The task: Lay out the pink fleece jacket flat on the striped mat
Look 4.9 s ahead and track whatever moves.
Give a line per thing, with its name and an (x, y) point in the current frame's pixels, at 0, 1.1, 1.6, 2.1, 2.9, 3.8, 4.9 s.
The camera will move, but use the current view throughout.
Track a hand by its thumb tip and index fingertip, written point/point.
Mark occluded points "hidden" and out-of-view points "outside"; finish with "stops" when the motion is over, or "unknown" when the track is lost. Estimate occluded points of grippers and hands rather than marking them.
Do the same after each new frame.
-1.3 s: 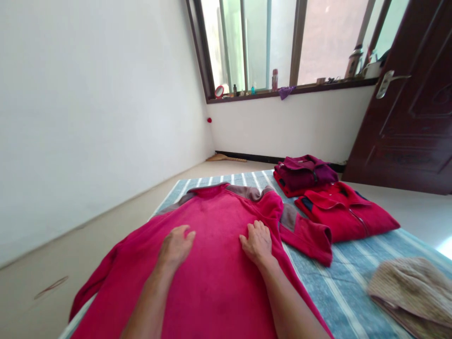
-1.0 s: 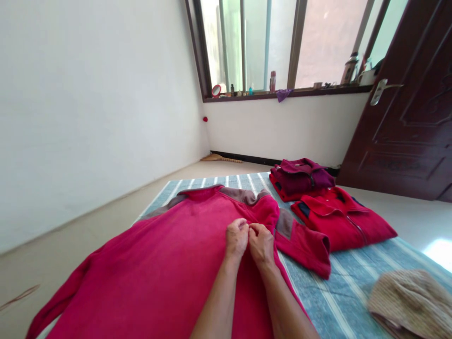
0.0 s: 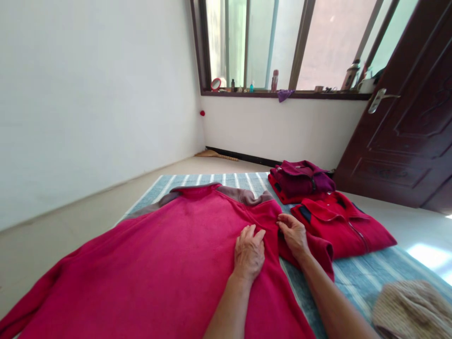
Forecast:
pink fleece jacket with gray shoulders: (172, 262) (187, 252) (187, 253) (188, 253) (188, 253) (189, 252) (190, 250)
left hand: (260, 242)/(264, 232) (261, 246)/(271, 236) (262, 245)/(271, 237) (261, 246)/(271, 238) (261, 245)/(270, 237) (263, 246)/(272, 232) (262, 243)/(271, 238)
right hand: (278, 220)/(277, 215) (274, 225)/(273, 224) (271, 229)/(268, 230) (277, 223)/(276, 227) (275, 226)/(273, 229) (280, 222)/(277, 221) (277, 222)/(275, 222)

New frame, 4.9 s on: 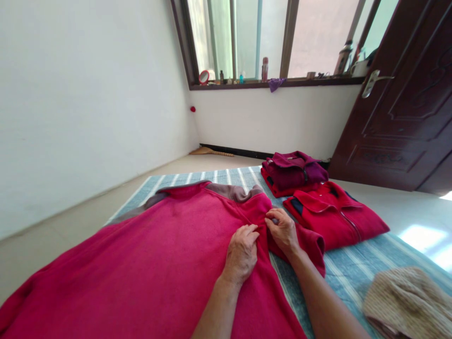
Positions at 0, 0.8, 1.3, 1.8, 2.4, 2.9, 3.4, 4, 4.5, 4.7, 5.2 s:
pink fleece jacket with gray shoulders: (162, 260) (163, 261) (161, 263) (161, 264) (161, 263) (161, 264) (162, 262) (159, 264) (157, 266) (157, 269) (160, 266)
left hand: (252, 241)/(261, 235) (254, 241)/(263, 238) (254, 242)/(264, 236) (256, 238)/(260, 232) (256, 241)/(261, 233) (257, 248)/(261, 231) (258, 248)/(261, 231) (267, 269)/(263, 231) (267, 267)/(262, 229) (267, 267)/(262, 229) (266, 254)/(262, 227)
right hand: (267, 218)/(265, 218) (272, 216)/(270, 212) (264, 218)/(269, 210) (266, 220)/(265, 215) (262, 232)/(261, 213) (265, 229)/(265, 216) (270, 239)/(262, 218) (271, 239)/(264, 220) unknown

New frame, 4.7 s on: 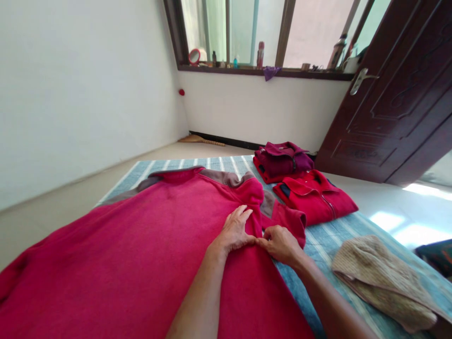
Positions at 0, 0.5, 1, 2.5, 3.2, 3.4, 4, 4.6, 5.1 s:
left hand: (256, 241)/(252, 210) (255, 231)/(252, 209) (256, 232)/(252, 210) (255, 244)/(253, 212) (256, 229)/(256, 214) (256, 228)/(259, 218) (259, 229)/(259, 213) (259, 230)/(259, 212) (256, 224)/(258, 211)
right hand: (258, 240)/(265, 246) (260, 241)/(264, 249) (265, 237)/(262, 243) (263, 220)/(260, 225) (263, 215)/(260, 222) (263, 215)/(260, 222) (263, 227)/(264, 233) (263, 252)/(269, 255) (260, 256)/(271, 259)

